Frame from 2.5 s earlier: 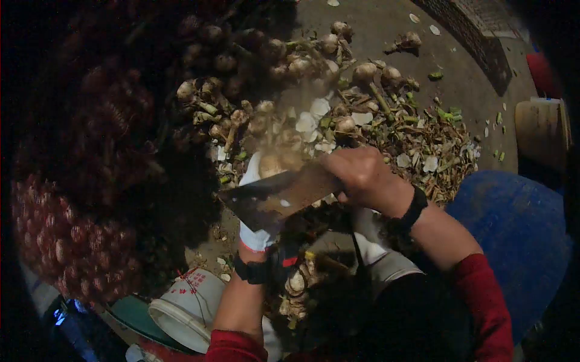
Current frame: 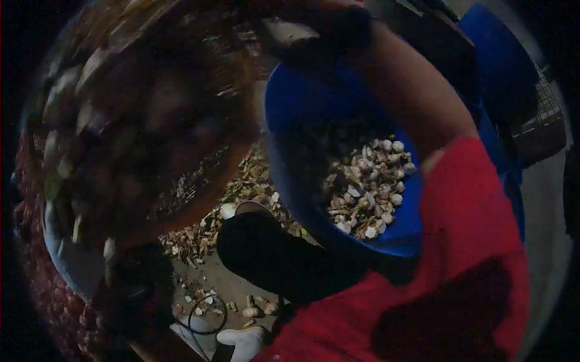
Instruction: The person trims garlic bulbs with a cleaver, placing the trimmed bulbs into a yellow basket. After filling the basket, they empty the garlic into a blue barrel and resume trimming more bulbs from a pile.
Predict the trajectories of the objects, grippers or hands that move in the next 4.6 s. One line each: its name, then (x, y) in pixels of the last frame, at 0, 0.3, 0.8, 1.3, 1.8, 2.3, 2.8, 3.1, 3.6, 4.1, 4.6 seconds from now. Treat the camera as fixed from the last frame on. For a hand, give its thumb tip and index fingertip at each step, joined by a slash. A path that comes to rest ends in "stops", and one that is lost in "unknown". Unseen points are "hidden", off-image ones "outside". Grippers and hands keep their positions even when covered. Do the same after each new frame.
steel cleaver: hidden (515, 89) hidden hidden hidden hidden hidden hidden hidden hidden outside
yellow plastic basket: (154, 127) (362, 88) (361, 20) (172, 263) (203, 268) stops
batch of trimmed garlic: (127, 136) (383, 134) (377, 187) stops
handful of garlic bulbs: (259, 310) (259, 310) (259, 310) (259, 310) (246, 311) (221, 314) (159, 313) outside hidden hidden hidden
left hand: (66, 207)/(61, 188) (351, 119)/(354, 111) (318, 54)/(318, 46) (157, 293)/(155, 291) (258, 307)/(253, 303) (256, 313)/(252, 309) (184, 321)/(166, 277) outside/(196, 295) outside outside outside
right hand: outside/(244, 8) (491, 79)/(485, 80) (464, 80)/(457, 70) (300, 92)/(298, 85) (217, 216)/(220, 216) (198, 174)/(200, 170) (509, 86)/(522, 57) (470, 55)/(480, 17) (134, 278)/(111, 270) (180, 333)/(161, 322) outside

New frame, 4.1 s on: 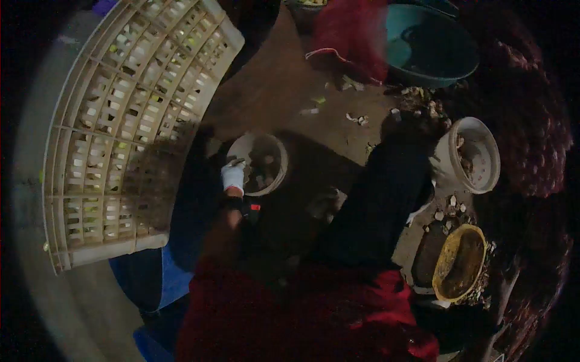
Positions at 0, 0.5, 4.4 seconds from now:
left hand: (244, 156)/(243, 155) (264, 174)/(265, 166) unknown
right hand: (499, 268)/(509, 257) (482, 270)/(490, 262) unknown

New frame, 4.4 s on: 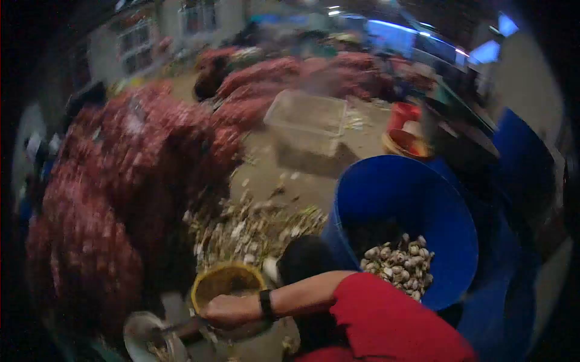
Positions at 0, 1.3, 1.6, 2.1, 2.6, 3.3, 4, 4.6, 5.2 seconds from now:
steel cleaver: hidden hidden hidden (244, 220) (254, 200) (274, 174) (259, 197) (242, 224) (234, 232)
yellow plastic basket: (228, 288) (228, 288) (228, 288) (228, 288) (228, 288) (228, 288) (228, 288) (247, 302) (252, 307)

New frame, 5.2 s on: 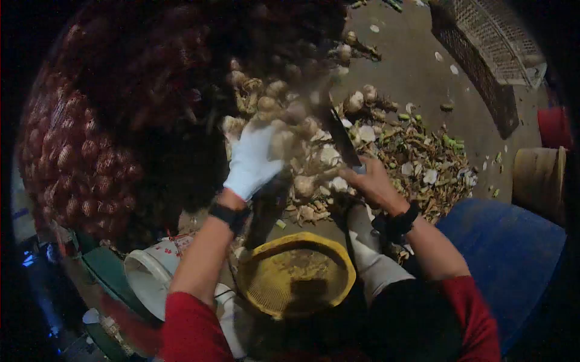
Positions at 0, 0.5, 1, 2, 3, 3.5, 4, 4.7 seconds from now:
steel cleaver: (339, 136) (279, 209) (332, 145) (271, 227) (321, 143) (274, 178) (272, 207) (329, 165)
garlic bulb: (283, 145) (286, 180) (291, 210) (288, 192) (296, 264) hidden hidden hidden
garlic bulb: hidden hidden hidden hidden (228, 131) (274, 163) (269, 179) (253, 218)
left hand: (276, 148)/(275, 123) (294, 183)/(281, 157) (308, 210)/(285, 179) (297, 216)/(279, 182) (232, 153)/(213, 143) (283, 179)/(264, 151) (283, 190)/(272, 169) (257, 228)/(252, 193)
right hand: (344, 171)/(348, 168) (335, 209)/(330, 190) (360, 173)/(354, 158) (329, 217)/(324, 200) (330, 175)/(335, 167) (316, 187)/(316, 170) (322, 190)/(318, 177) (340, 194)/(338, 181)

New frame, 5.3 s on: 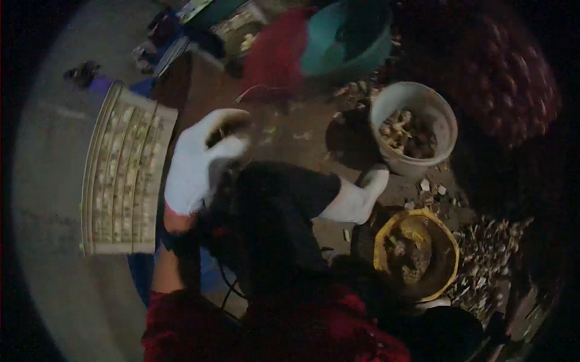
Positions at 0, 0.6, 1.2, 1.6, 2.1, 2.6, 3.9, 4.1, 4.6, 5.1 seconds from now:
steel cleaver: hidden hidden hidden hidden (438, 170) (406, 182) (371, 173) (345, 188) (428, 174) (376, 175)
small off-white bucket: hidden (230, 192) (305, 144) (309, 138) stops
rectangular sharpening stone: hidden hidden hidden hidden (269, 120) (317, 179) (363, 189) (364, 185) (375, 173) (388, 173)
left hand: (246, 144)/(248, 125) (221, 201)/(226, 212) (276, 156)/(274, 153) (313, 136)/(306, 131) (238, 128)/(253, 125) (253, 176)/(303, 162) (310, 192)/(347, 187) (304, 194)/(339, 182) (319, 203)/(351, 175) (335, 200)/(359, 178)
right hand: (515, 278)/(523, 270) (368, 144)/(375, 124) (465, 287)/(476, 277) (425, 263)/(436, 253) (410, 228)/(413, 226) (400, 222)/(401, 221) (402, 228)/(410, 223) (384, 238)/(389, 232) (414, 222)/(419, 223) (409, 225)/(415, 221)

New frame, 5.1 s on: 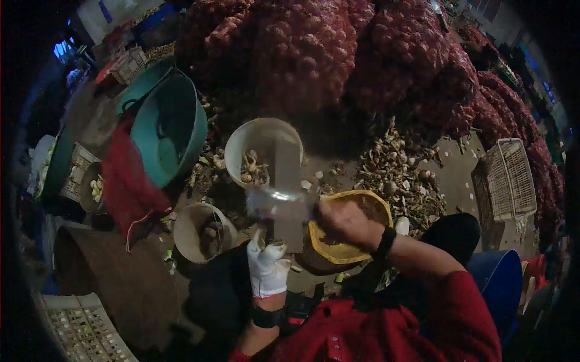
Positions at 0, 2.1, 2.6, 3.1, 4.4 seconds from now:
steel cleaver: (279, 205) hidden hidden hidden (424, 158)
left hand: (277, 241)/(273, 215) (168, 275)/(167, 265) unknown
right hand: (328, 208)/(330, 202) (464, 138)/(455, 138) unknown

